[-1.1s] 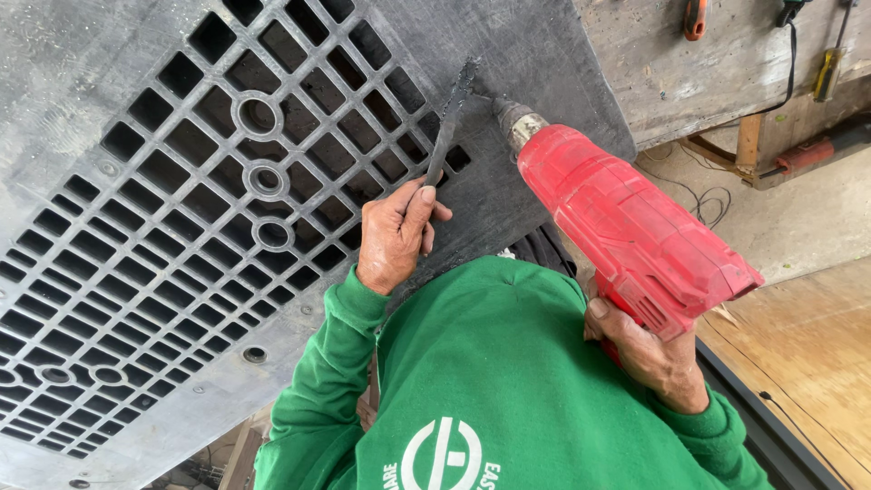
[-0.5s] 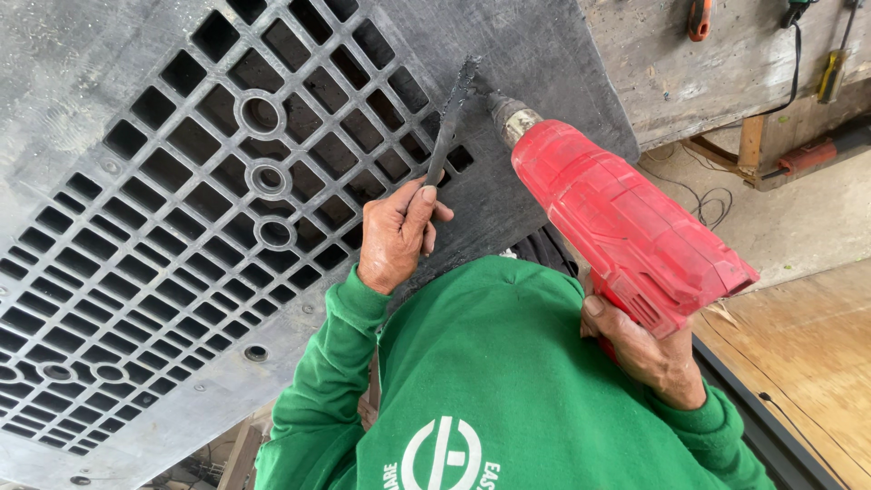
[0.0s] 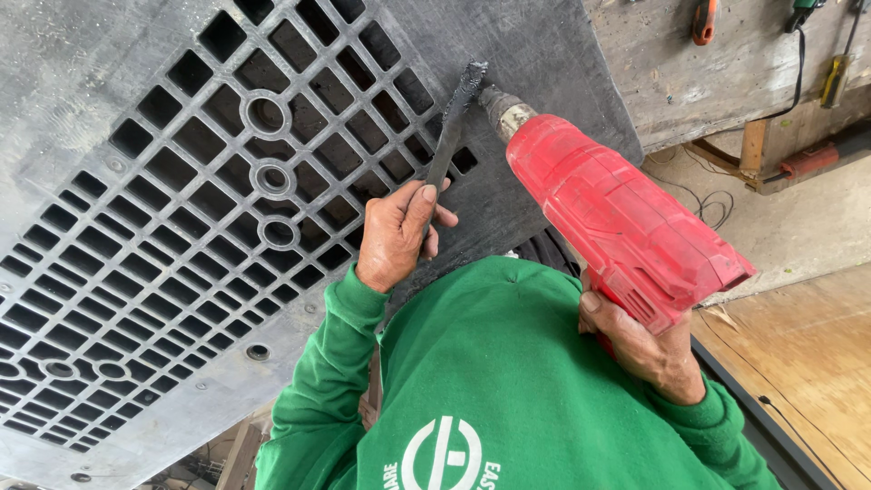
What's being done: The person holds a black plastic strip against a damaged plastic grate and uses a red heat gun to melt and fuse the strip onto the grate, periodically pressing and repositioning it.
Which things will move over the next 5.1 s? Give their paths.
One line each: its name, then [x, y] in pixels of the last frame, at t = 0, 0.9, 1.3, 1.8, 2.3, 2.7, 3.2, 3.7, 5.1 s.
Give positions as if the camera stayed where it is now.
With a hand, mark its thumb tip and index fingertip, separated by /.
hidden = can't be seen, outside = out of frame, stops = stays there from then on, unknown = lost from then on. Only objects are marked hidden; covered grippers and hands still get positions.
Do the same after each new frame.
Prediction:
red heat gun: [619, 215] [623, 209] [618, 218] [623, 222] [608, 213] [606, 208] [635, 221] [635, 225] [601, 217]
right hand: [588, 296]/[592, 277] [591, 291]/[594, 274] [585, 296]/[588, 288] [588, 299]/[590, 286] [579, 290]/[583, 273] [578, 286]/[584, 272] [602, 298]/[602, 284] [600, 301]/[604, 288] [568, 295]/[577, 276]

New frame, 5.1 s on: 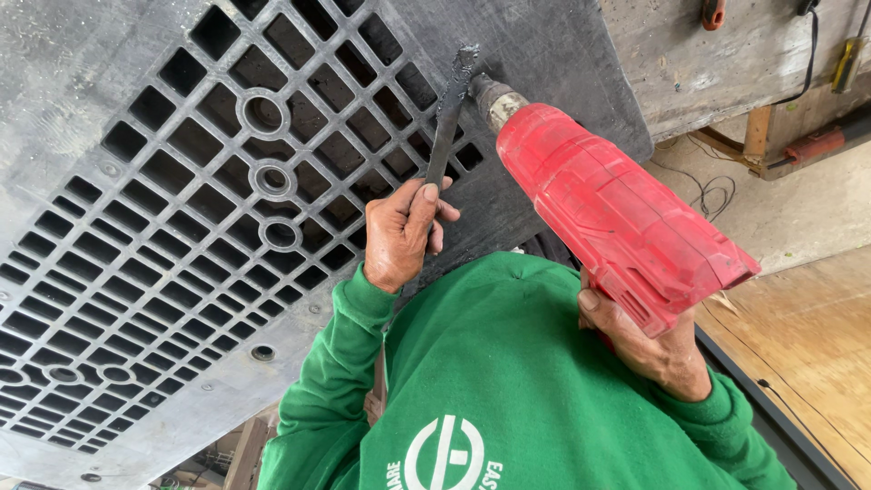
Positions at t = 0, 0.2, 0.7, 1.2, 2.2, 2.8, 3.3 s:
red heat gun: [615, 212] [613, 209] [634, 208] [636, 219] [632, 224] [834, 208] outside
black plastic strip: [445, 127] [444, 126] [440, 128] [442, 128] [495, 216] outside outside
left hand: [430, 187]/[448, 183] [429, 186]/[448, 184] [427, 187]/[446, 186] [427, 187]/[446, 187] [499, 252]/[506, 236] [858, 192]/[841, 187] outside
right hand: [584, 292]/[592, 273] [580, 291]/[589, 270] [599, 290]/[604, 270] [602, 298]/[603, 288] [638, 318]/[620, 284] [789, 254]/[812, 234] [834, 162]/[863, 147]

